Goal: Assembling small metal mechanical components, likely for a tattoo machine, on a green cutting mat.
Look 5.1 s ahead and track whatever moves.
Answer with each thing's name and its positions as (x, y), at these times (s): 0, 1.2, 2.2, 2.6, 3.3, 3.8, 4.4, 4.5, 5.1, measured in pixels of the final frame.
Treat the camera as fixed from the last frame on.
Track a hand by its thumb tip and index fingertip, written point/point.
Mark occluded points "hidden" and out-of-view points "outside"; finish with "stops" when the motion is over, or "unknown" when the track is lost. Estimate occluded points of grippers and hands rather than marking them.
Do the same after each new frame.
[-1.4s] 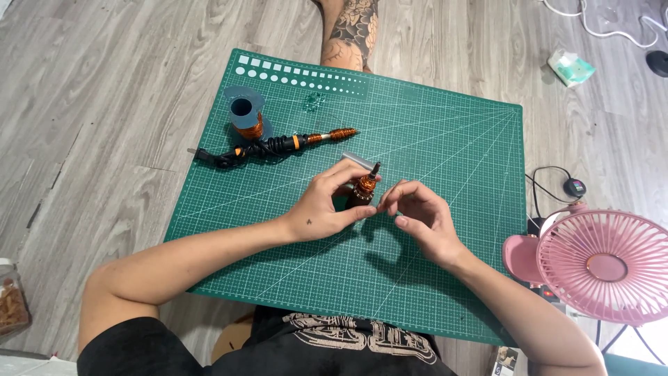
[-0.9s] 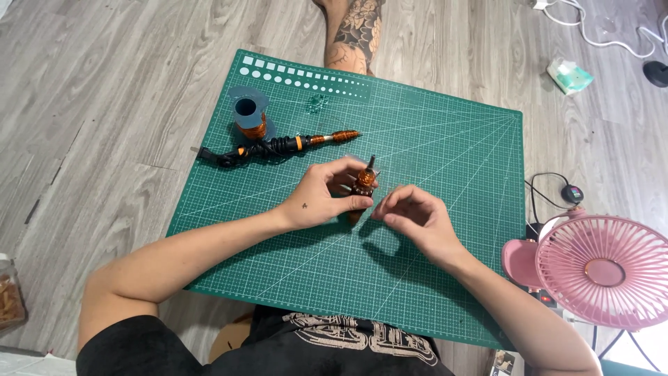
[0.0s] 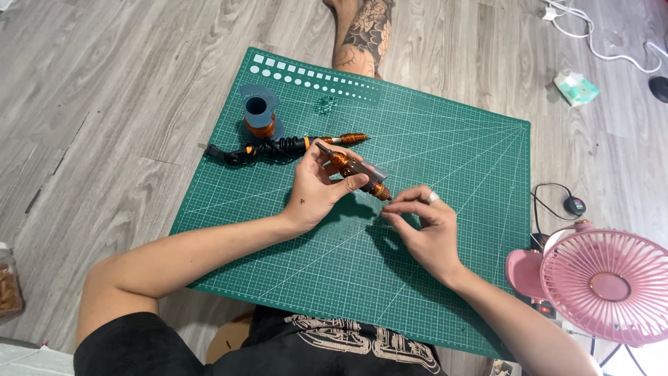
copper-wound motor armature: (356, 174) (352, 166) (362, 193) (349, 162) (356, 175) (352, 173) (344, 163) (343, 163) (349, 170)
left hand: (370, 175)/(349, 156) (366, 170)/(345, 150) (373, 205)/(369, 172) (361, 165)/(342, 147) (373, 187)/(358, 163) (366, 180)/(357, 161) (346, 149)/(341, 147) (341, 147)/(336, 147) (351, 154)/(344, 150)
right hand: (383, 214)/(385, 208) (392, 214)/(393, 212) (404, 199)/(436, 206) (410, 227)/(437, 206) (403, 212)/(404, 206) (397, 218)/(399, 219) (382, 225)/(381, 227) (380, 224)/(379, 226) (421, 198)/(424, 195)

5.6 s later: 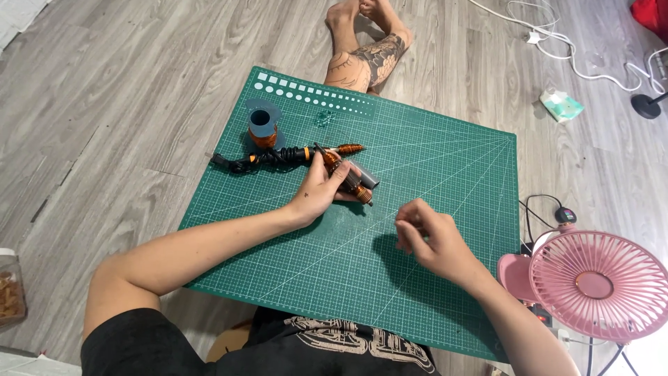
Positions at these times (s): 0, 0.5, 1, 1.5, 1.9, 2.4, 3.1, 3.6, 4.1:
copper-wound motor armature: (347, 178) (353, 185) (354, 188) (356, 192) (358, 198) (356, 191) stops
left hand: (346, 161)/(341, 160) (352, 167)/(350, 165) (355, 171)/(352, 169) (358, 177)/(356, 172) (362, 189)/(361, 181) (360, 181)/(355, 173) (357, 174)/(353, 170) (354, 173)/(350, 168) (349, 169)/(347, 168)
right hand: (400, 224)/(395, 222) (418, 207)/(419, 206) (392, 233)/(394, 226) (382, 228)/(380, 225) (388, 223)/(384, 219) (390, 229)/(386, 229) (415, 215)/(411, 208) (382, 251)/(379, 255) (376, 259)/(379, 268)

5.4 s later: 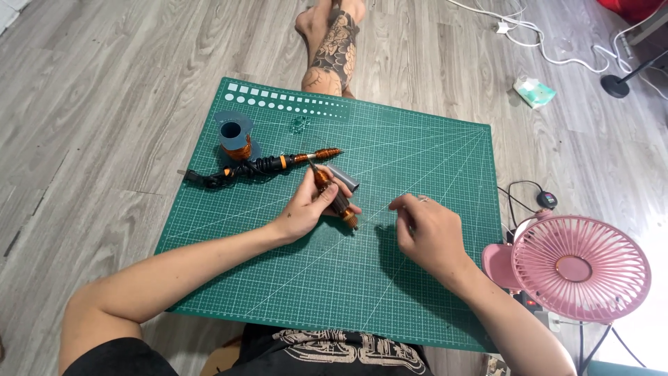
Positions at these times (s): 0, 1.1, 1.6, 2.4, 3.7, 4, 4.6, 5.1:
copper-wound motor armature: (335, 197) (297, 182) (257, 144) (304, 182) (336, 216) (336, 214) (339, 221) (340, 228)
left hand: (333, 184)/(332, 178) (308, 157)/(312, 167) (274, 125)/(272, 140) (325, 175)/(316, 179) (354, 219)/(356, 202) (358, 220)/(361, 202) (356, 234)/(351, 212) (355, 237)/(357, 216)
right hand: (405, 211)/(394, 207) (454, 180)/(444, 204) (492, 181)/(474, 201) (388, 212)/(401, 189) (378, 223)/(361, 223) (370, 229)/(359, 227) (372, 218)/(365, 220) (372, 215)/(369, 213)

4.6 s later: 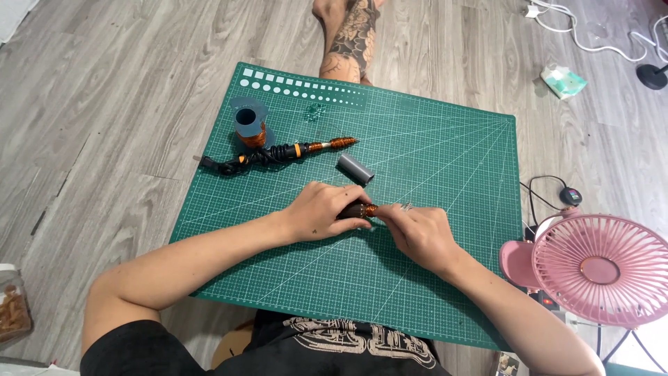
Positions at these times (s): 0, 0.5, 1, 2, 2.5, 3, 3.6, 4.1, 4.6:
copper-wound motor armature: (352, 211) (353, 218) (354, 212) (350, 205) (355, 227) (351, 224) (352, 208) (356, 225) (351, 223)
left hand: (368, 225)/(364, 202) (367, 228)/(370, 207) (369, 218)/(372, 199) (365, 208)/(369, 191) (369, 232)/(379, 218) (368, 228)/(374, 215) (369, 211)/(372, 197) (369, 233)/(377, 216) (370, 228)/(378, 212)

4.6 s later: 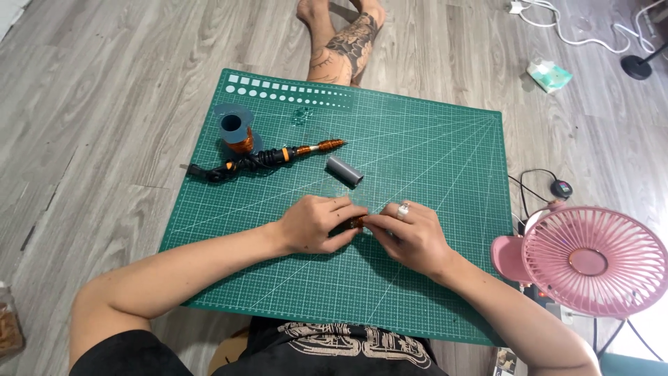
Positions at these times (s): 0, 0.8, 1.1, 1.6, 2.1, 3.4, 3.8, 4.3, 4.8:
copper-wound motor armature: (340, 225) (337, 215) (338, 211) (335, 207) (333, 197) (346, 213) stops
left hand: (359, 228)/(367, 212) (355, 219)/(361, 202) (355, 211)/(360, 194) (354, 207)/(356, 191) (346, 202)/(358, 194) (351, 221)/(365, 210) (351, 224)/(362, 203) (356, 223)/(361, 197) (358, 223)/(357, 205)
right hand: (370, 219)/(369, 223) (364, 221)/(363, 219) (366, 223)/(361, 220) (367, 228)/(363, 226) (369, 231)/(363, 227) (380, 219)/(370, 215) (379, 217)/(373, 220) (379, 220)/(377, 226) (371, 239)/(400, 249)

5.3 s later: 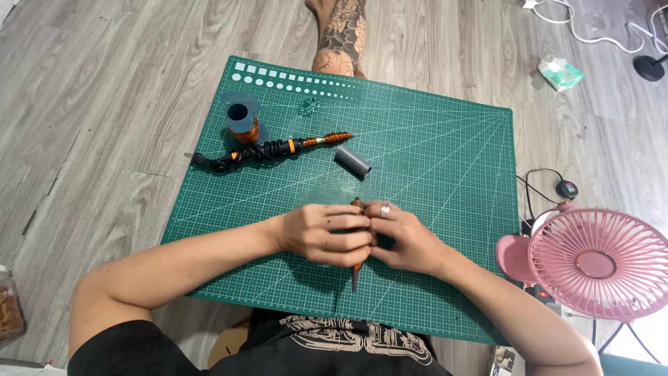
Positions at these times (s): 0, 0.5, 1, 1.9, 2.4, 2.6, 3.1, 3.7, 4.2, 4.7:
copper-wound motor armature: (357, 238) (356, 249) (358, 245) (362, 253) (361, 259) (362, 243) (345, 201) (341, 182) (336, 175) (336, 167)
left hand: (370, 256)/(372, 251) (368, 272)/(364, 274) (366, 263)/(368, 267) (371, 277)/(371, 276) (365, 286)/(368, 283) (372, 266)/(373, 260) (364, 209)/(359, 192) (358, 187)/(348, 173) (350, 175)/(340, 163) (338, 161)/(334, 149)
right hand: (360, 244)/(377, 240) (367, 233)/(378, 230) (379, 215)/(381, 223) (393, 202)/(386, 201) (402, 198)/(385, 192) (422, 194)/(404, 187) (414, 212)/(406, 210) (414, 202)/(441, 221) (379, 226)/(374, 223) (375, 223)/(367, 204)

